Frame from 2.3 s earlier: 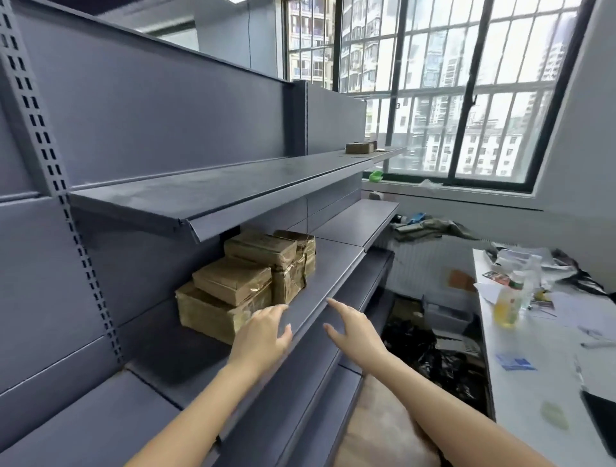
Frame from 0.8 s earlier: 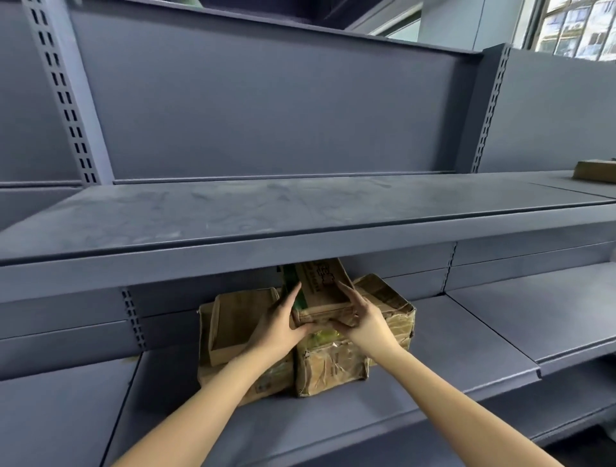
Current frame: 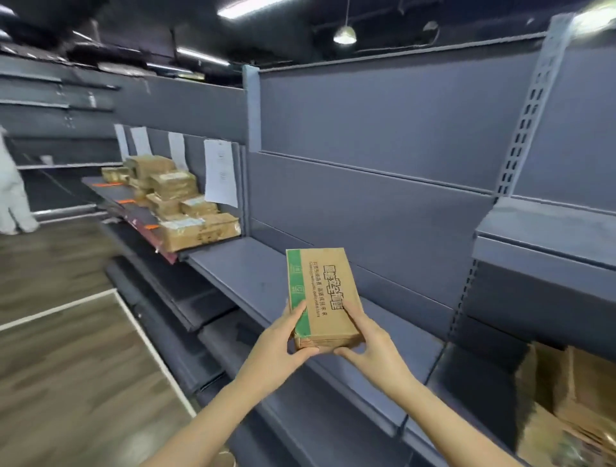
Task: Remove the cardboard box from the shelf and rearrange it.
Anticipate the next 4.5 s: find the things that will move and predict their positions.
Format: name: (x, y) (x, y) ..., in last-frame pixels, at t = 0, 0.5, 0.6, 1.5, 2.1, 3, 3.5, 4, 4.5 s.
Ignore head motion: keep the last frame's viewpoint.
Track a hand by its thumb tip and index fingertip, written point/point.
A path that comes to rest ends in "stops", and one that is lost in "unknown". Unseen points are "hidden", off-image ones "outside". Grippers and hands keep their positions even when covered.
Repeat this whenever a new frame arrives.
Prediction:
cardboard box with green stripe: (322, 297) (142, 238) (124, 235) (46, 181) (24, 171) (57, 153) (90, 154) (99, 152) (105, 151)
left hand: (320, 348)/(308, 295) (137, 274)/(120, 234) (120, 269)/(102, 231) (51, 201)/(31, 179) (25, 189)/(11, 170) (55, 164)/(48, 149) (80, 150)/(78, 143) (90, 145)/(95, 139) (98, 147)/(99, 140)
right hand: (335, 349)/(342, 296) (152, 273)/(154, 233) (134, 267)/(134, 229) (63, 203)/(58, 178) (36, 187)/(33, 167) (61, 156)/(65, 147) (97, 154)/(95, 147) (100, 145)/(102, 141) (104, 152)/(112, 149)

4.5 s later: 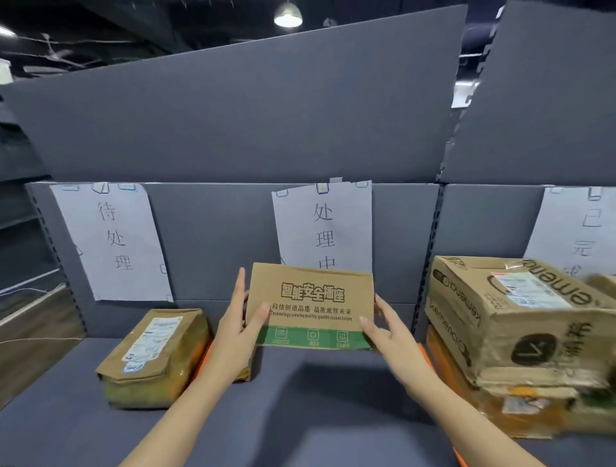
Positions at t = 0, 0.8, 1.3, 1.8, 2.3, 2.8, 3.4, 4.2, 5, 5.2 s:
cardboard box with green stripe: (311, 307) (351, 298) (378, 277) (365, 286) (384, 326) (386, 308) (362, 307) (326, 373) (291, 339) (287, 335)
left hand: (266, 302)/(245, 268) (331, 309)/(322, 272) (332, 290)/(275, 253) (317, 289)/(294, 256) (342, 298)/(333, 256) (322, 324)/(327, 283) (298, 307)/(275, 272) (293, 408)/(270, 364) (275, 359)/(253, 331) (272, 354)/(254, 336)
right hand: (357, 317)/(366, 288) (334, 309)/(350, 265) (420, 295)/(415, 256) (389, 301)/(400, 266) (355, 317)/(374, 247) (394, 285)/(410, 257) (394, 307)/(406, 270) (348, 404)/(348, 356) (319, 367)/(328, 339) (318, 362)/(326, 337)

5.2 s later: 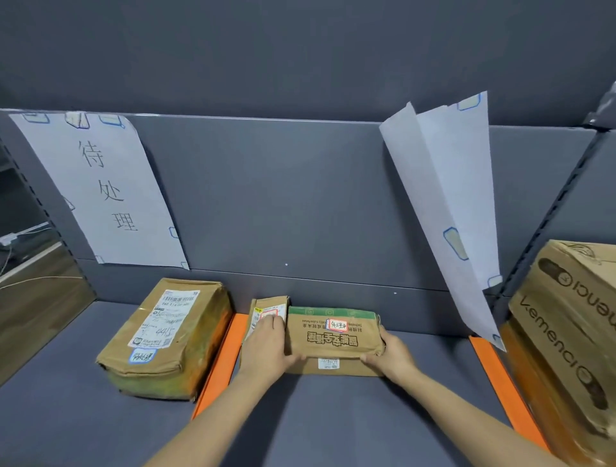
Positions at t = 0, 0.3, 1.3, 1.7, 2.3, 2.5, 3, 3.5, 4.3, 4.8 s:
cardboard box with green stripe: (333, 340) (334, 341) (381, 364) stops
left hand: (306, 347)/(283, 322) (308, 349)/(282, 321) outside unknown
right hand: (361, 359)/(370, 325) (361, 356)/(373, 326) outside unknown

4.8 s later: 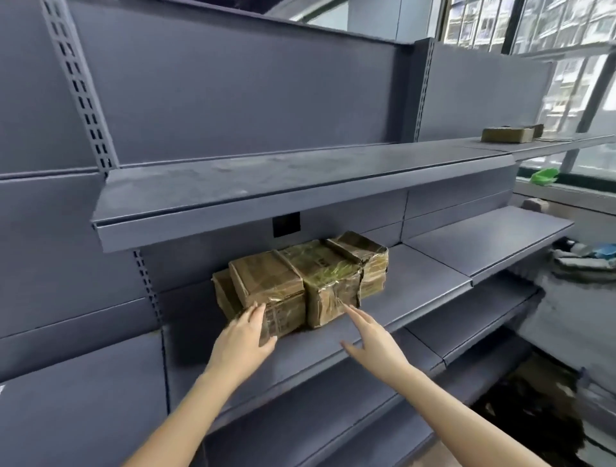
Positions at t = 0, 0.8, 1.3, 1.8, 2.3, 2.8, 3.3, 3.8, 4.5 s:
flat plain taped cardboard box: (265, 277) (264, 278) (251, 271) (95, 416) hidden hidden hidden hidden hidden
left hand: (277, 328)/(263, 293) (263, 299)/(246, 271) (252, 300)/(233, 265) outside/(30, 449) unknown
right hand: (339, 336)/(342, 296) (284, 293)/(291, 257) (277, 292)/(278, 257) (156, 427)/(136, 372) outside unknown

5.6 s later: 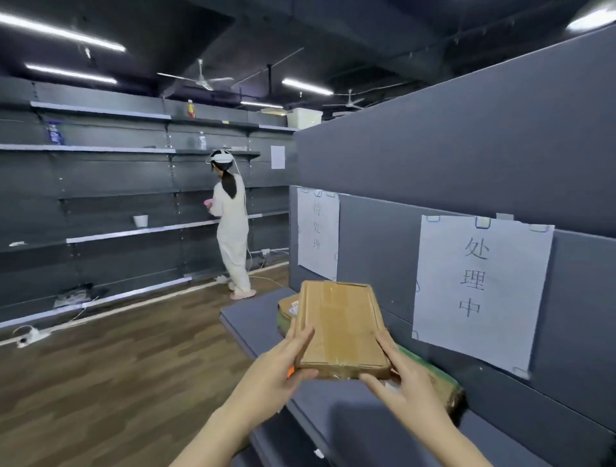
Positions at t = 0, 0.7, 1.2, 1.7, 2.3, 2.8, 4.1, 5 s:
flat plain taped cardboard box: (340, 328) (406, 323) (427, 343) (457, 341) (463, 333) (478, 332) outside outside
left hand: (315, 370)/(317, 320) (370, 320)/(374, 289) (411, 336)/(415, 305) (436, 355)/(456, 323) (434, 333)/(429, 287) (442, 353)/(432, 288) outside outside
right hand: (356, 375)/(373, 327) (432, 353)/(450, 328) (445, 368)/(448, 329) (439, 354)/(500, 319) (488, 353)/(539, 330) (470, 399)/(546, 359) outside outside

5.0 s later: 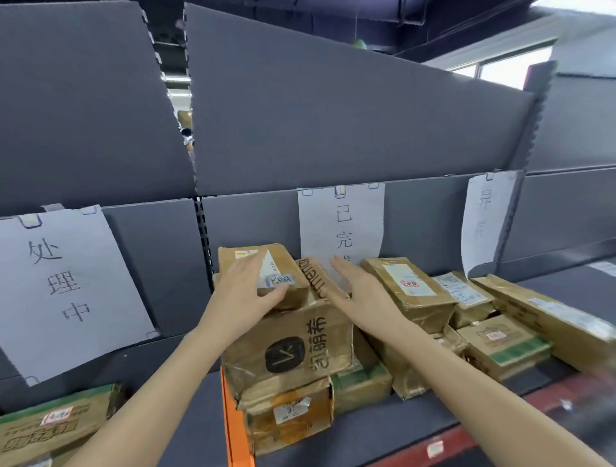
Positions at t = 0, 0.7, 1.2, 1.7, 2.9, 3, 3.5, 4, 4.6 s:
left hand: (288, 279)/(269, 244) (597, 383)/(584, 331) outside outside outside outside outside outside outside
right hand: (320, 284)/(325, 252) outside outside outside outside outside outside outside outside

